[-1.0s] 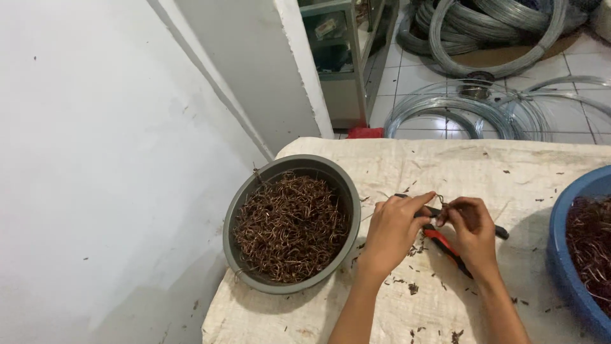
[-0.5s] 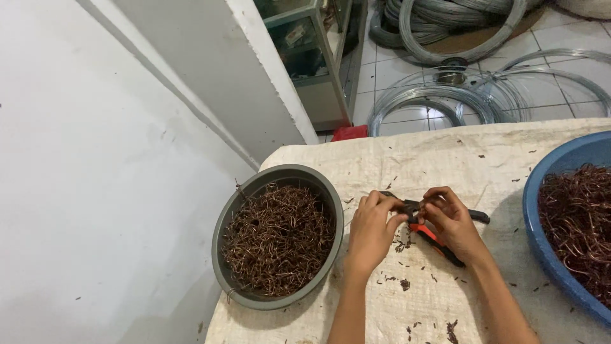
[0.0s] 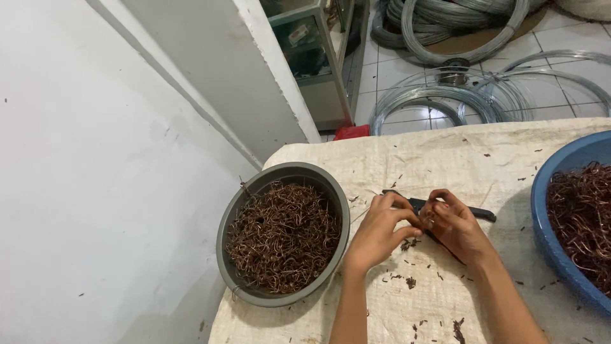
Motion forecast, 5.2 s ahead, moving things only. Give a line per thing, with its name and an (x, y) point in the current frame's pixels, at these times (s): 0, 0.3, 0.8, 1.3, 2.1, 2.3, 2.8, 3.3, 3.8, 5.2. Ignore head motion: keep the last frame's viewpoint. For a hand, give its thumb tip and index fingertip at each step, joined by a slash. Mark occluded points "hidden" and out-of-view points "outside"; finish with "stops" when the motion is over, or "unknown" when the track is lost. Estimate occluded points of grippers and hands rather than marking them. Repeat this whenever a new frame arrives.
black and orange cutting pliers: (423, 210) (423, 210) (423, 210) (421, 211) (425, 194) (421, 199) (446, 187) (486, 188) (439, 194) (438, 198)
small bent copper wire piece: (427, 221) (417, 221) (418, 220) (403, 208) (404, 201) (400, 200) (401, 198) (402, 189) (414, 183) (419, 183)
left hand: (420, 235)/(417, 230) (416, 233)/(412, 228) (411, 232)/(408, 228) (401, 221)/(398, 215) (399, 216)/(396, 210) (395, 213)/(392, 212) (400, 215)/(394, 212) (403, 205)/(397, 204) (419, 199)/(415, 199) (421, 199)/(418, 201)
right hand: (436, 207)/(431, 195) (428, 208)/(421, 202) (428, 206)/(427, 198) (429, 218)/(433, 197) (440, 218)/(440, 220) (433, 223)/(432, 216) (443, 222)/(450, 230) (458, 220)/(458, 208) (445, 222)/(454, 192) (440, 226)/(450, 196)

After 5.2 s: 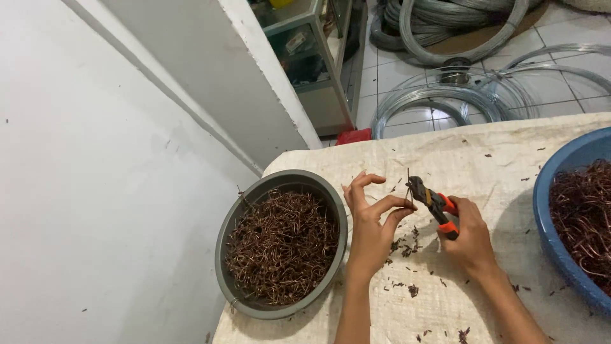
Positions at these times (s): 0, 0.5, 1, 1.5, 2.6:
small bent copper wire piece: (409, 190) (400, 189) (395, 190) (397, 188) (401, 189)
left hand: (411, 206)/(408, 209) (405, 207)/(400, 203) (398, 206)/(395, 207) (399, 205)/(396, 205) (401, 209)/(400, 205)
right hand: (438, 232)/(446, 201) (450, 234)/(447, 215) (440, 231)/(449, 199) stops

